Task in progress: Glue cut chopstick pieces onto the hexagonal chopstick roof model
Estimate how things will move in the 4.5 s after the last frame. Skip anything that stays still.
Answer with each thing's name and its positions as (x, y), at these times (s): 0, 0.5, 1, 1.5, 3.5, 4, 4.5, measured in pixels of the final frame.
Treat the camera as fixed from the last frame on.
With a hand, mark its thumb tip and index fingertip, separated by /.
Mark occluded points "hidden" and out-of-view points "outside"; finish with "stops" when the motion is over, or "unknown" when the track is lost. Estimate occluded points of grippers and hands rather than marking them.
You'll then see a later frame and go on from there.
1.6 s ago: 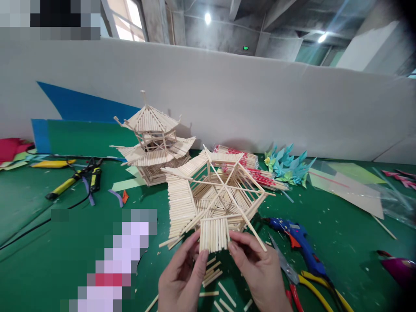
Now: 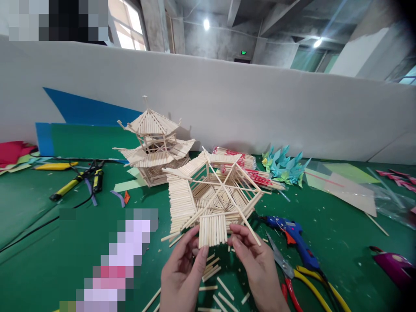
blue hot glue gun: (294, 233) (294, 233) (294, 233) (294, 233) hidden (283, 225) (280, 224)
short cut chopstick piece: (225, 288) (225, 288) (224, 288) (231, 276) (238, 269) stops
left hand: (207, 248)/(199, 229) (201, 300)/(202, 300) outside outside (240, 265)/(236, 269) stops
right hand: (234, 239)/(230, 230) (273, 281)/outside (233, 295)/(223, 283) (234, 286)/(232, 288) unknown

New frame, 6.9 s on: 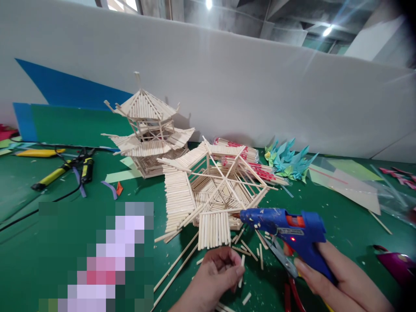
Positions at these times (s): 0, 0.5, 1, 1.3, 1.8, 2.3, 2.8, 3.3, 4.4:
blue hot glue gun: (294, 228) (297, 229) (301, 230) (297, 216) (309, 234) (305, 239) stops
short cut chopstick piece: (242, 270) (242, 269) (242, 270) (242, 270) (240, 267) (239, 266) (238, 262) (235, 231) (232, 229)
left hand: (246, 267)/(239, 271) (246, 268)/(239, 270) (246, 268)/(240, 270) (246, 268)/(241, 272) (244, 263)/(239, 267) (242, 262)/(239, 263) (236, 259)/(236, 259) (235, 257)/(234, 259) (234, 258)/(231, 262)

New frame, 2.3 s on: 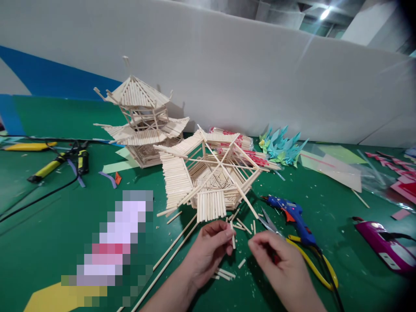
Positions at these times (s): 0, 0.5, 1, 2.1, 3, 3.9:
short cut chopstick piece: (233, 235) (231, 231) (229, 205) (226, 204) stops
right hand: (254, 245)/(252, 252) (231, 234)/(234, 247) (228, 208)/(234, 218) (227, 204)/(232, 217) (226, 203)/(232, 214) (229, 207)/(230, 218)

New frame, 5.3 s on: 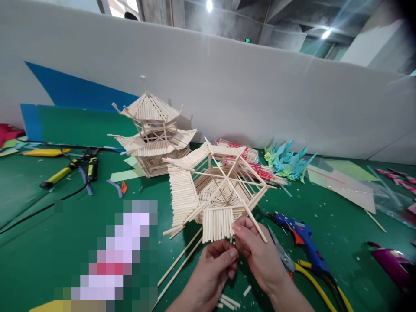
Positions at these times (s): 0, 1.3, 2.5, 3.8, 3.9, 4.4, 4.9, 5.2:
short cut chopstick piece: hidden (216, 289) (250, 262) (237, 226) (237, 226) (237, 224) (238, 227) (247, 254)
left hand: (236, 252)/(235, 258) (205, 288)/(212, 283) (252, 257)/(249, 262) (236, 240)/(234, 227) (236, 240)/(234, 225) (237, 240)/(234, 224) (241, 245)/(238, 237) (244, 250)/(244, 251)
right hand: (233, 224)/(237, 236) (259, 288)/(250, 281) (252, 265)/(251, 277) (238, 227)/(242, 240) (238, 227)/(244, 242) (238, 225)/(241, 236) (239, 228)/(243, 241) (247, 257)/(254, 270)

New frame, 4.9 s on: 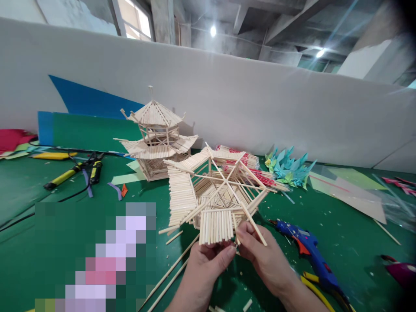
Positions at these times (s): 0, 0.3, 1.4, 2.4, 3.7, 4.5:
blue hot glue gun: (306, 241) (306, 241) (309, 243) (330, 232) (298, 228) (290, 225)
short cut chopstick piece: (236, 229) (246, 258) (243, 265) (244, 271) (240, 267) (241, 266)
left hand: (239, 248)/(237, 241) (243, 255)/(243, 256) (245, 257)/(244, 265) (248, 261)/(246, 273) (244, 259)/(241, 268) (244, 258)/(239, 268)
right hand: (237, 230)/(242, 245) (246, 261)/(254, 277) (320, 254)/(323, 250) (325, 253)/(323, 255) (296, 259)/(290, 236) (294, 258)/(283, 234)

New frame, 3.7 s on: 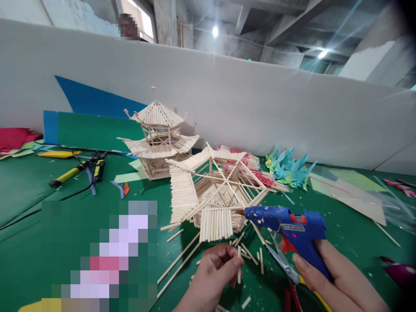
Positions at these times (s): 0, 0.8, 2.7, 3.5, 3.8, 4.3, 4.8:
blue hot glue gun: (296, 227) (288, 224) hidden hidden hidden (287, 222) (289, 222)

